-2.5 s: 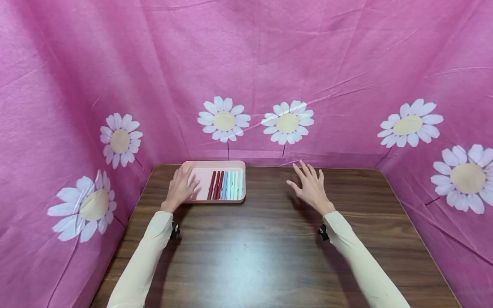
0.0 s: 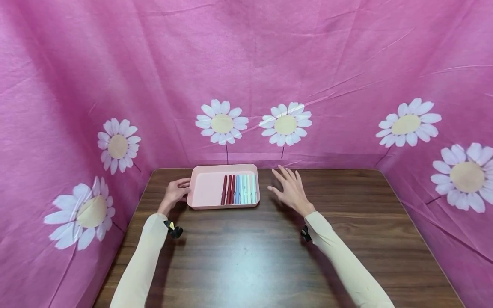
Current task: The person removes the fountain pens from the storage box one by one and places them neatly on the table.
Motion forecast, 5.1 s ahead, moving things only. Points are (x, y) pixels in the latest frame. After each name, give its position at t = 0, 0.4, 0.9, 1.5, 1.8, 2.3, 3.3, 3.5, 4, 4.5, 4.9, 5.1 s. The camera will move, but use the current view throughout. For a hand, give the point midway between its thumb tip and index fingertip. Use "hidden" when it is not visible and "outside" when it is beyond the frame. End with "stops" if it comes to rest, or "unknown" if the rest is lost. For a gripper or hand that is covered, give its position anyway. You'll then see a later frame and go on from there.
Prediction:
pale blue fountain pen: (253, 189) (253, 189) (253, 189) (253, 189) (253, 189) (253, 185) (252, 181) (255, 180) (264, 177) (274, 181) (277, 187) (277, 187)
right hand: (276, 179) (269, 180) (266, 181) (260, 181) (256, 181) (259, 185) (262, 191) (261, 189) (270, 180) (281, 183) (285, 190) (285, 191)

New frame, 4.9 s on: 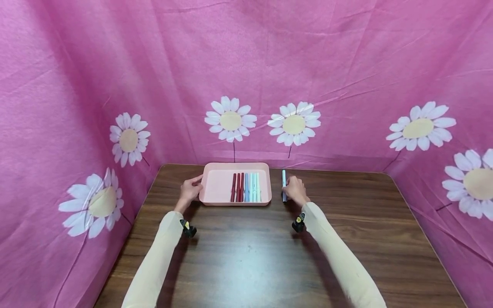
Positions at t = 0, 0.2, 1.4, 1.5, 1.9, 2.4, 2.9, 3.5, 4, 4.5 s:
pale green fountain pen: (258, 187) (258, 187) (258, 187) (258, 187) (258, 187) (258, 187) (257, 186) (257, 184) (263, 174) (275, 171)
right hand: (291, 190) (291, 191) (291, 184) (289, 180) (269, 178) (262, 190) (263, 192) (263, 191) (268, 179) (280, 175)

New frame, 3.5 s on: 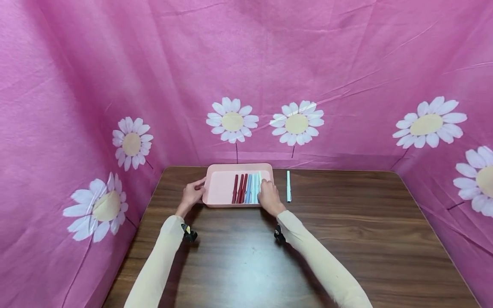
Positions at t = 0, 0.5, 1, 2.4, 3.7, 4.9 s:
pale green fountain pen: (260, 185) (265, 175) (278, 172) (294, 184) hidden (290, 190)
right hand: (266, 192) (271, 179) (284, 175) (303, 190) (289, 178) (268, 181)

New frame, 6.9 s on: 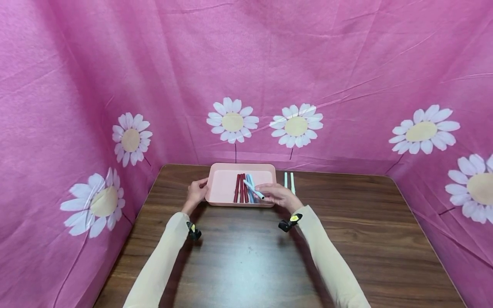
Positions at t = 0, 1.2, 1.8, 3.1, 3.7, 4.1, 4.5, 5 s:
pale blue fountain pen: (254, 190) (274, 179) (291, 179) (301, 186) stops
pale blue fountain pen: (253, 183) (253, 183) (253, 183) (253, 183) (253, 183) (253, 183) (253, 183) (264, 188)
right hand: (261, 191) (280, 180) (296, 180) (308, 188) (307, 180) (283, 178) (267, 189) (271, 195)

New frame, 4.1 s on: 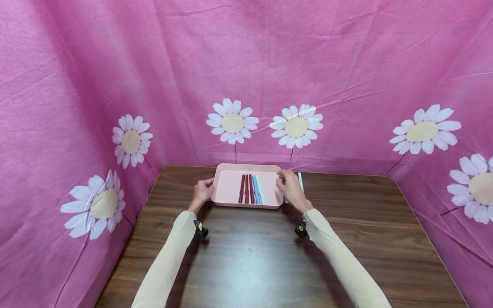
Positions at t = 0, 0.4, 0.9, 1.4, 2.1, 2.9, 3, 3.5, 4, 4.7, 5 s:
pale blue fountain pen: (260, 189) (260, 189) (264, 189) (263, 191) (267, 191) (268, 195) (269, 193) (268, 185) (270, 182) (282, 179) (289, 178)
right hand: (283, 178) (267, 190) (272, 196) (272, 201) (273, 194) (270, 193) (273, 189) (275, 190) (276, 186) (288, 182) (295, 181)

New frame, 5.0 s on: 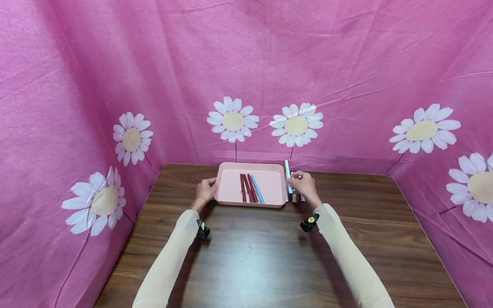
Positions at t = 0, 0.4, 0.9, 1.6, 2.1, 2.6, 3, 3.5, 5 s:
pale blue fountain pen: (289, 176) (299, 177) (309, 180) (312, 186) stops
right hand: (295, 180) (305, 180) (315, 184) (320, 192) (320, 191) (314, 181) (299, 180) (277, 184) (268, 196)

